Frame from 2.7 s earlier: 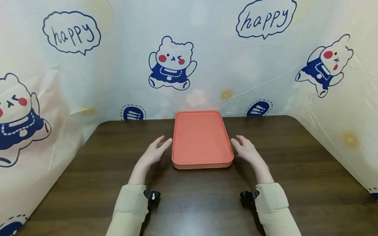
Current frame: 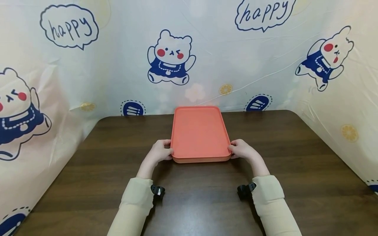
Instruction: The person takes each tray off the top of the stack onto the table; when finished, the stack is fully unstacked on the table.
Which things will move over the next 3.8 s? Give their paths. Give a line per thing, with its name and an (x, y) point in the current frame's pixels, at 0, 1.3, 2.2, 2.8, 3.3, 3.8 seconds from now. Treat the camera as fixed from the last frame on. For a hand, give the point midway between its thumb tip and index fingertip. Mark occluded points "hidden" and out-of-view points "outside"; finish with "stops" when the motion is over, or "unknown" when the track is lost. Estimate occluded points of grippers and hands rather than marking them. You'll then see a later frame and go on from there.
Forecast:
coral red plastic tray: (200, 132) (196, 133) (194, 133) (187, 133) (181, 131) (172, 131)
left hand: (168, 146) (161, 147) (160, 145) (153, 145) (146, 144) (137, 144)

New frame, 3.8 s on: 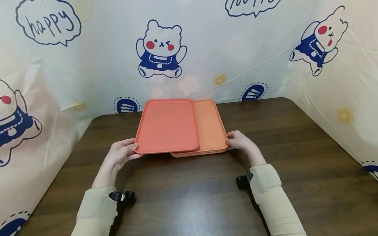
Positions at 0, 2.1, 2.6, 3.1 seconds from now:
coral red plastic tray: (168, 126) hidden (125, 130) hidden

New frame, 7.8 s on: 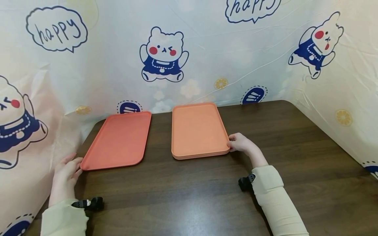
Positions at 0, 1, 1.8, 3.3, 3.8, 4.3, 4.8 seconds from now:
left hand: (71, 155) (80, 138) (105, 134) unknown

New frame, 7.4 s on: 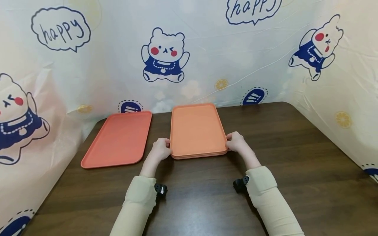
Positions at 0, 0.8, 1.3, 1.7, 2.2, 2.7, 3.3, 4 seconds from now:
orange plastic tray: (197, 128) (188, 130) (182, 130) (177, 130) (173, 131) stops
orange plastic tray: (199, 157) (189, 158) (183, 158) (177, 158) (173, 159) stops
left hand: (166, 147) (155, 148) (145, 150) (141, 149) (137, 150) (136, 152) (132, 151) (131, 150)
right hand: (221, 143) (211, 145) (205, 146) (200, 146) (195, 147) (192, 147) stops

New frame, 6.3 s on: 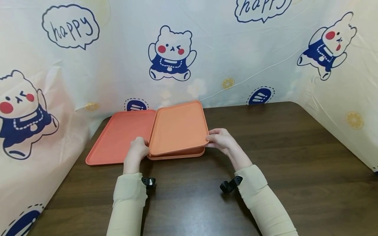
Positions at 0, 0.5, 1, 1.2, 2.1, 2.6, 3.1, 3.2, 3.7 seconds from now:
orange plastic tray: (180, 127) (187, 126) (196, 124) (202, 123) (210, 122) (218, 122) (225, 121) (226, 121) (230, 122)
right hand: (201, 135) (209, 134) (219, 134) (224, 134) (234, 132) (242, 133) (249, 131) (249, 131) (254, 131)

